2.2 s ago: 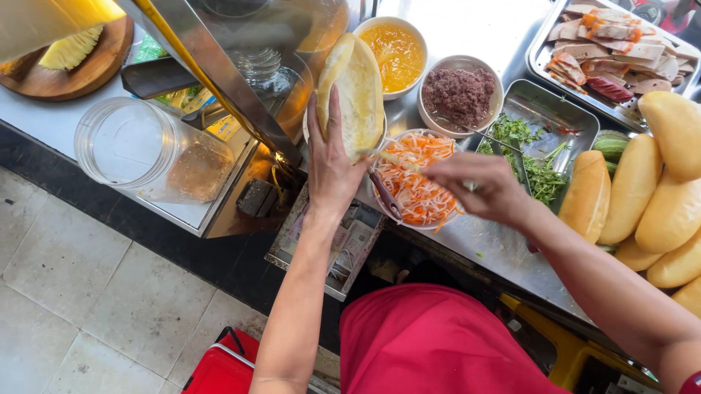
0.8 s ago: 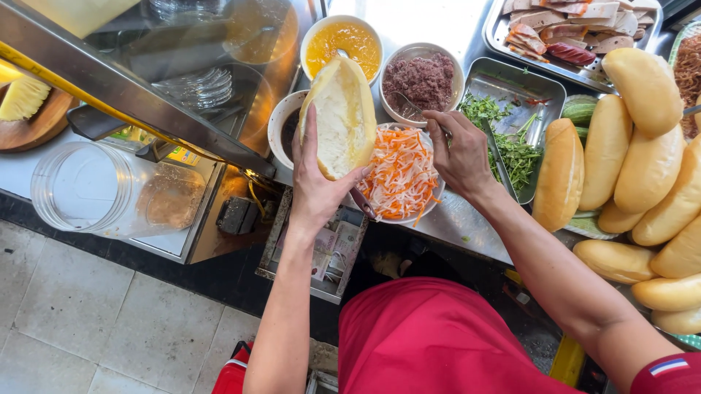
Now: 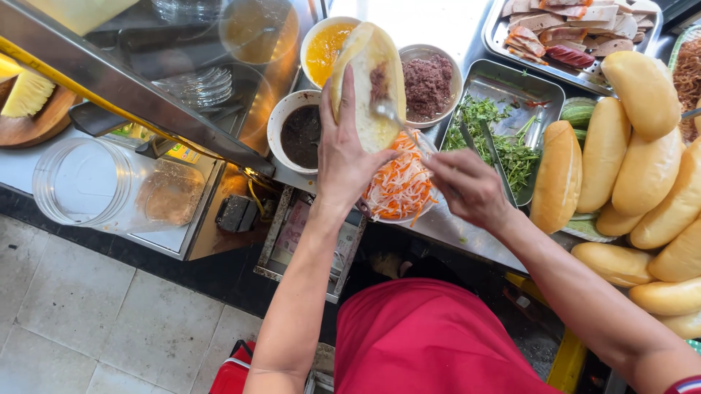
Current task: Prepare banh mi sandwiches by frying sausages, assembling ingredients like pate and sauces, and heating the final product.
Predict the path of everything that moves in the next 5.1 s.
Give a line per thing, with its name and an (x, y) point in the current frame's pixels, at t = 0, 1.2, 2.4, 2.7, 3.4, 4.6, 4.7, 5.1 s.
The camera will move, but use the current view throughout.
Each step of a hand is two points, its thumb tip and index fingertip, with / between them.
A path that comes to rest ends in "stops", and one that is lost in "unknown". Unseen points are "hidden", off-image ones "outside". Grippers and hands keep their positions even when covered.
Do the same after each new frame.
split baguette: (369, 88) (376, 104) outside outside outside outside outside outside
metal fork: (407, 130) (433, 134) hidden hidden hidden hidden hidden hidden
left hand: (402, 155)/(345, 64) (399, 174)/(355, 81) (667, 310)/outside outside outside outside outside outside
right hand: (433, 174)/(426, 157) (484, 136)/(470, 128) outside outside outside outside outside outside

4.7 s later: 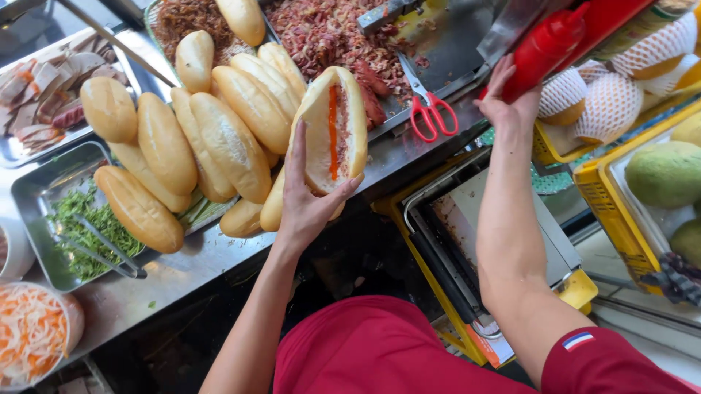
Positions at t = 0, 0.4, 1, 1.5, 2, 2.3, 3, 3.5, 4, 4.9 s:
split baguette: (332, 129) (170, 178) outside outside outside outside outside (29, 308) (54, 298) outside
red squeeze bottle: (537, 55) (522, 68) hidden hidden hidden hidden hidden hidden hidden hidden
metal tongs: (104, 248) (104, 248) (104, 248) (80, 216) (49, 266) (14, 317) (45, 352) (192, 249) (193, 235) (22, 149)
bunch of green herbs: hidden hidden hidden hidden (1, 271) outside outside (36, 311) (60, 301) outside
cucumber slice: hidden hidden hidden hidden hidden hidden hidden hidden (132, 243) outside
left hand: (357, 182)/(297, 119) (244, 211)/(136, 201) outside outside (23, 375)/outside (60, 334)/outside (79, 334)/outside (78, 338)/outside (116, 319)/(8, 306) (56, 300)/outside
right hand: (539, 64)/(475, 97) (421, 91)/(404, 91) (113, 285)/(114, 255) (92, 231)/(108, 216) (67, 280)/(59, 259) (34, 338)/(28, 306) (65, 376)/(48, 344) (201, 266)/(191, 242) (207, 255)/(201, 230) (48, 157)/(29, 144)

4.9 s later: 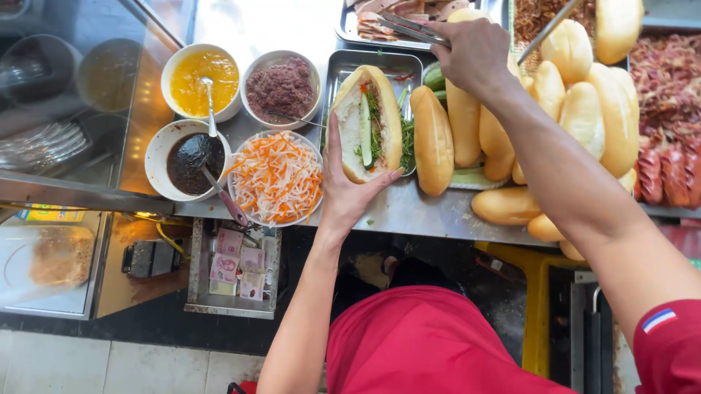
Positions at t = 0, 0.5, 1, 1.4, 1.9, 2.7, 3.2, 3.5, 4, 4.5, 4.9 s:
split baguette: (366, 124) (360, 82) (375, 65) (377, 61) (372, 56) (378, 62) (378, 55) (363, 66) (507, 84) (672, 130) (594, 134)
metal tongs: (416, 28) (429, 3) outside (467, 20) outside outside (453, 85) (463, 39) outside (687, 146) outside
bunch of green herbs: (375, 123) (369, 84) (387, 78) (387, 74) (381, 71) (388, 70) (386, 52) (373, 67) (521, 87) (683, 137) (609, 140)
cucumber slice: (365, 130) (359, 87) (377, 83) (379, 79) (378, 86) (382, 90) hidden hidden hidden hidden hidden
orange-edged pork slice: hidden outside (374, 48) (374, 44) (369, 32) (376, 36) (371, 30) (357, 39) (530, 50) (700, 99) (611, 105)
narrow pork roll slice: hidden hidden hidden (418, 14) (373, 64) (378, 68) (372, 56) hidden hidden hidden hidden
wide peppered pork roll slice: hidden hidden hidden hidden hidden outside (382, 76) (363, 86) (493, 103) (656, 150) (587, 156)
left hand: (399, 176)/(328, 113) (396, 123)/(326, 75) (408, 112)/(338, 54) (411, 107)/(344, 49) (408, 103)/(336, 45) (410, 109)/(346, 49) (416, 105)/(346, 47) (401, 113)/(327, 56) (503, 156)/(475, 57) (656, 200)/(642, 102) (598, 196)/(567, 119)
right hand: (434, 49)/(429, 29) (456, 22)/(451, 1) (476, 10)/outside (491, 35)/(486, 18) (491, 18)/outside (517, 2)/outside (483, 108)/(478, 87) (485, 62)/(486, 38) (692, 150)/outside (695, 165)/(700, 154) outside

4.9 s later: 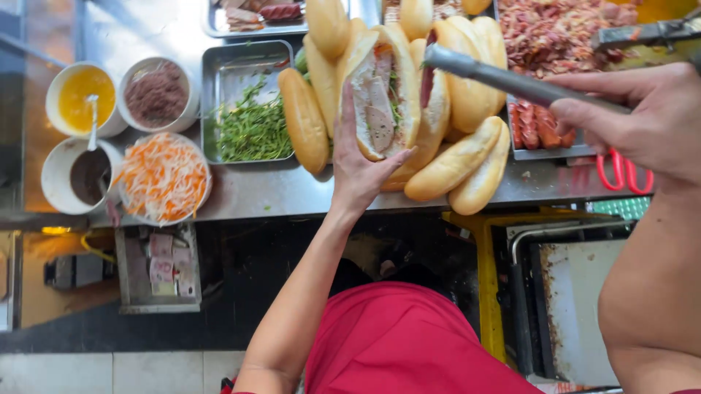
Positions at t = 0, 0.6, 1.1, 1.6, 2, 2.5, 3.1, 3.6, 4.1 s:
split baguette: (379, 93) (57, 258) (40, 262) (38, 235) (29, 229) (29, 230) (24, 234) (22, 267) (35, 275)
metal tongs: (520, 85) (173, 197) (157, 205) (108, 207) (62, 226) (89, 249) (131, 158) (222, 161) (222, 161)
bunch of green herbs: (394, 96) (74, 252) (51, 257) (49, 231) hidden hidden hidden hidden hidden
orange-edged pork slice: (382, 61) (27, 239) (16, 243) (11, 217) hidden hidden hidden hidden hidden
wide peppered pork roll slice: (379, 115) (79, 271) (58, 275) (57, 249) (54, 247) (60, 248) (58, 259) (57, 288) (62, 296)
red sausage strip: (427, 72) (54, 272) (38, 272) (36, 245) (32, 241) (27, 241) (24, 249) (22, 282) (34, 288)
bunch of shredded carrot and daikon: hidden hidden (74, 225) (4, 201) outside outside (36, 224) (40, 255) (53, 264)
small ladle with maroon handle: (109, 204) (109, 204) (109, 204) (109, 204) (109, 204) (109, 204) (109, 204) (109, 204) (43, 191)
left hand: (410, 152)/(340, 83) (143, 267)/(16, 280) (104, 279)/(3, 277) (108, 250)/outside (112, 244)/outside (105, 243)/outside (104, 253)/outside (46, 296)/outside (5, 325)/(28, 283)
right hand: (556, 105)/(547, 78) (199, 211)/(188, 181) (175, 223)/(168, 197) (128, 233)/(118, 205) (90, 248)/(78, 217) (109, 272)/(92, 237) (152, 199)/(155, 165) (181, 203)/(173, 169) (58, 195)/(56, 183)

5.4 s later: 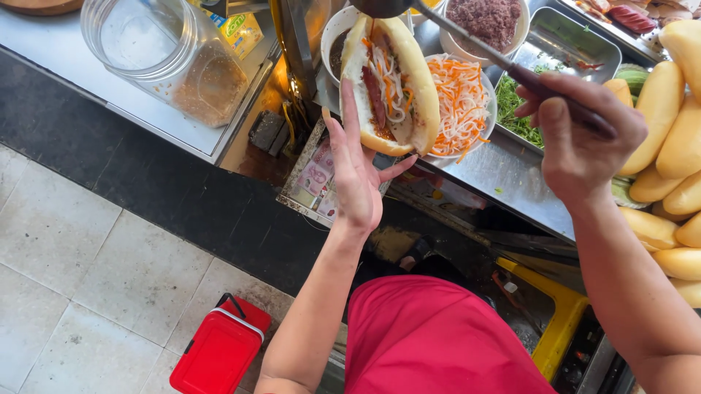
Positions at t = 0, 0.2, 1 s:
split baguette: (389, 83) (376, 81) (488, 119)
wide peppered pork roll slice: (402, 127) (388, 114) (485, 170)
red sausage strip: (375, 98) (364, 92) (466, 139)
bunch of shredded carrot and daikon: (388, 79) (376, 75) (487, 119)
small ladle with maroon handle: (493, 57) (477, 81) (428, 85)
left hand: (326, 121)/(346, 77) (317, 107)/(335, 71) (448, 165)/(439, 116)
right hand: (557, 95)/(554, 78) (536, 129)/(538, 109) (520, 160)/(512, 127)

